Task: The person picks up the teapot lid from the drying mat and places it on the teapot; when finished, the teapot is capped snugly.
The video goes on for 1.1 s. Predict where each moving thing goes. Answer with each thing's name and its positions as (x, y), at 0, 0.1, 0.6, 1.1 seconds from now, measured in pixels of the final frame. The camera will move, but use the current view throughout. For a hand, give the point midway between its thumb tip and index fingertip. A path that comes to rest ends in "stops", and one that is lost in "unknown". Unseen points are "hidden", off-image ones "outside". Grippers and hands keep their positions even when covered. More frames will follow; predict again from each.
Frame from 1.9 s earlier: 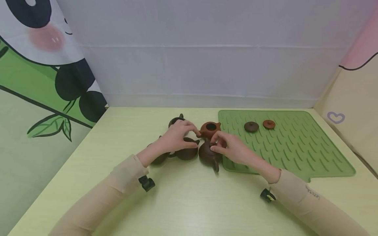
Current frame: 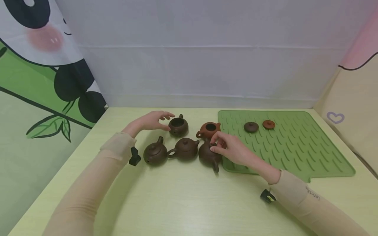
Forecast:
right hand: (206, 147) (206, 147) (209, 146) (221, 136)

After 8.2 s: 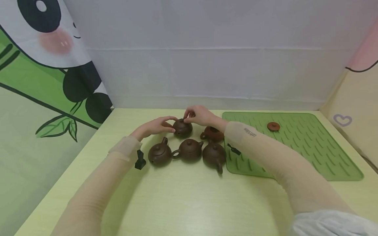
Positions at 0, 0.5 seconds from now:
right hand: (179, 120) (194, 116)

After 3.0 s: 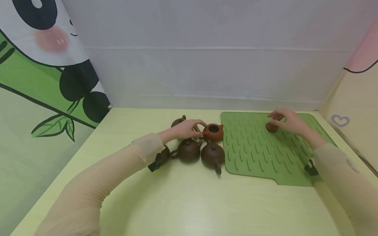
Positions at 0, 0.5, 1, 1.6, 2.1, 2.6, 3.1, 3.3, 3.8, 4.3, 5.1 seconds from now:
reddish-brown teapot lid: (272, 127) (271, 126) (271, 126) (267, 123) (256, 121) (243, 118) (228, 118) (223, 119) (217, 120) (214, 125) (213, 126)
right hand: (263, 120) (266, 124) (266, 124) (262, 122) (252, 120) (240, 117) (225, 117) (220, 118) (213, 119) (209, 123) (209, 126)

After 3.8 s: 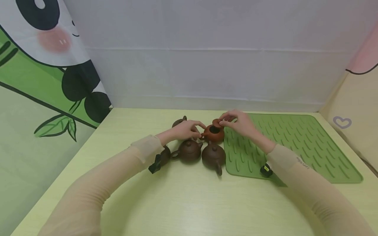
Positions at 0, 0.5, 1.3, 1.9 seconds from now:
right hand: (214, 121) (210, 125) stops

